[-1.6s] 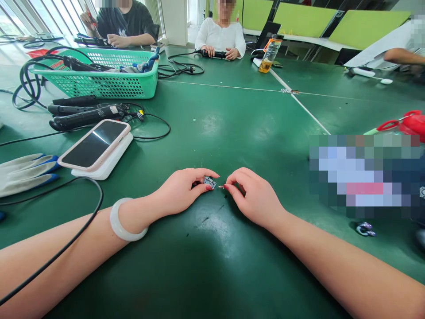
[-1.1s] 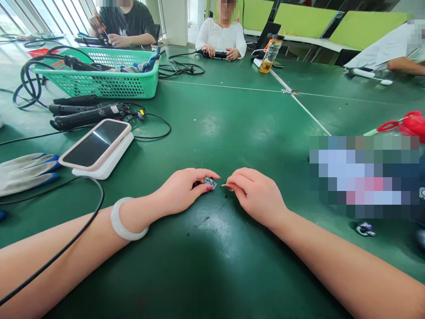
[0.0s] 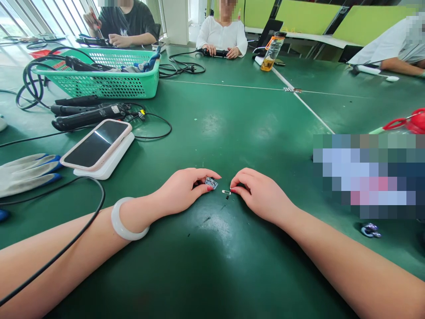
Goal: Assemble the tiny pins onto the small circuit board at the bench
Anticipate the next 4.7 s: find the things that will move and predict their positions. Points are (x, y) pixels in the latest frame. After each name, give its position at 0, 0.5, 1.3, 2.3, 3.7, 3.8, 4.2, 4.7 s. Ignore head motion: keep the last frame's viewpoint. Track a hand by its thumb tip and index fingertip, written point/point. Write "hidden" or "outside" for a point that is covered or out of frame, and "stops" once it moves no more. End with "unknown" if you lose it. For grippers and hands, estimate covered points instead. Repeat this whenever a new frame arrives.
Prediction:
small circuit board: (211, 183) (211, 183) (211, 183) (212, 185) (213, 184) (213, 185) (216, 189) (217, 195)
left hand: (213, 185)/(219, 180) (213, 186)/(218, 180) (213, 185)/(219, 180) (214, 189)/(218, 182) (216, 194)/(216, 183) (216, 193)/(216, 183) (220, 199)/(218, 187) (223, 206)/(221, 192)
right hand: (235, 186)/(234, 192) (236, 186)/(232, 190) (238, 185)/(237, 192) (234, 183)/(235, 189) (230, 197)/(227, 196) (229, 197)/(228, 200) (227, 194)/(224, 198) (227, 192)/(222, 196)

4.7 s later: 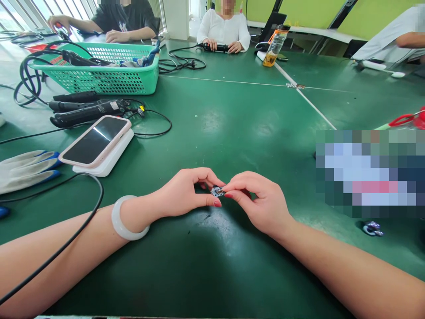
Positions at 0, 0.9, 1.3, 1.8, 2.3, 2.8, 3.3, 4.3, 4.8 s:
small circuit board: (217, 191) (218, 191) (215, 180) (216, 182) (216, 187) (218, 183) (217, 185) (174, 156) (158, 145)
left hand: (224, 203)/(221, 189) (224, 204)/(220, 190) (221, 186)/(218, 178) (221, 191)/(220, 181) (223, 195)/(221, 185) (224, 193)/(223, 183) (224, 186)/(230, 182) unknown
right hand: (227, 189)/(223, 192) (229, 196)/(221, 196) (235, 186)/(221, 178) (232, 188)/(232, 194) (231, 184)/(227, 188) (229, 187)/(224, 185) (219, 190)/(224, 190) (238, 183)/(233, 188) (237, 184)/(233, 190)

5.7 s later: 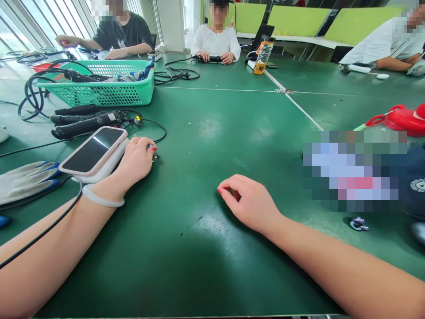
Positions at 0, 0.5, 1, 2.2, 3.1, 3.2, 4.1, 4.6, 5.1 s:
small circuit board: (150, 147) (191, 174) (202, 188) (201, 181) (198, 177) (198, 177) (201, 174) (203, 175) (205, 179)
left hand: (153, 147)/(156, 148) (191, 176)/(195, 180) (205, 186)/(208, 193) (202, 179)/(208, 183) (199, 176)/(205, 179) (200, 176)/(206, 178) (202, 173)/(208, 175) (205, 179)/(208, 176) (206, 184)/(206, 177)
right hand: (223, 189)/(221, 194) (213, 195)/(216, 195) (206, 197)/(209, 189) (208, 190)/(205, 192) (204, 197)/(201, 198) (204, 196)/(202, 198) (210, 185)/(210, 189) (211, 177)/(215, 181) (215, 175)/(213, 176)

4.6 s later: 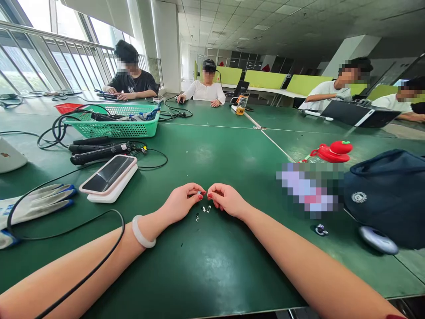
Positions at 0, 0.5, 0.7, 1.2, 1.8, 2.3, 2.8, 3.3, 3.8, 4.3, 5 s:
tiny dark metal pin: (197, 217) (197, 217) (197, 217) (197, 217) (197, 217) (197, 217) (199, 208) (205, 200) hidden hidden hidden
left hand: (202, 196)/(204, 194) (203, 200)/(203, 195) (204, 201)/(202, 197) (201, 198)/(201, 195) (204, 201)/(202, 198) (198, 192)/(201, 188) (200, 192)/(203, 187) (202, 194)/(205, 191) (203, 197)/(207, 195) (205, 204)/(208, 195) (202, 199)/(203, 194)
right hand: (207, 194)/(210, 198) (210, 192)/(209, 194) (209, 194)/(207, 198) (208, 197)/(207, 201) (209, 194)/(207, 201) (209, 200)/(208, 206) (202, 207)/(202, 210) (208, 198)/(206, 199) (207, 196)/(206, 202) (205, 198)/(208, 203) (209, 203)/(209, 207)

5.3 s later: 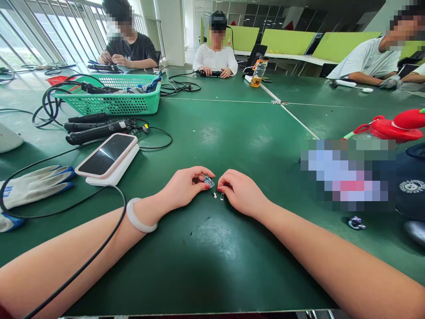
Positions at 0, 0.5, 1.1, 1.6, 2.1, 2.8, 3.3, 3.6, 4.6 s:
tiny bent silver pin: (215, 195) (215, 195) (215, 195) hidden hidden hidden (215, 180) (214, 183) hidden
left hand: (210, 185)/(213, 178) (215, 195)/(209, 186) (211, 189)/(207, 182) (214, 194)/(208, 187) (214, 195)/(209, 187) (209, 185)/(205, 179) (214, 187)/(206, 180) (217, 192)/(206, 182) (218, 197)/(206, 186)
right hand: (221, 186)/(221, 192) (215, 187)/(213, 190) (215, 195)/(218, 199) (216, 187)/(215, 190) (216, 189)/(216, 192) (211, 195)/(209, 198) (222, 179)/(214, 182) (218, 182)/(215, 186) (217, 188)/(219, 189)

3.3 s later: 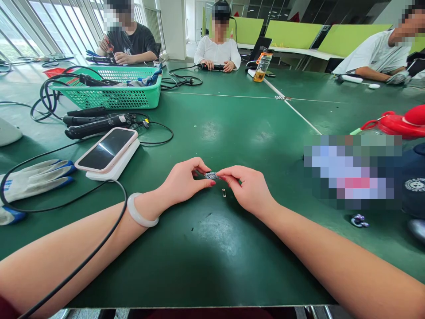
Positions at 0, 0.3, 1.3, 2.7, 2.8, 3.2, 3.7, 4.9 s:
small circuit board: (211, 175) (212, 179) (215, 182) (213, 180) (213, 179) (214, 178) (214, 179) (215, 184)
tiny silver clip pin: (224, 192) (224, 192) (224, 192) (224, 192) (224, 192) (224, 192) hidden (226, 181)
left hand: (216, 183)/(208, 176) (219, 188)/(208, 178) (220, 193)/(208, 181) (218, 189)/(207, 179) (218, 189)/(206, 179) (218, 187)/(207, 178) (219, 189)/(208, 179) (218, 192)/(212, 183)
right hand: (225, 175)/(216, 177) (220, 178)/(217, 181) (220, 184)/(221, 184) (221, 182)/(220, 184) (221, 181)/(219, 181) (225, 193)/(223, 189) (224, 188)/(223, 193) (233, 178)/(231, 184)

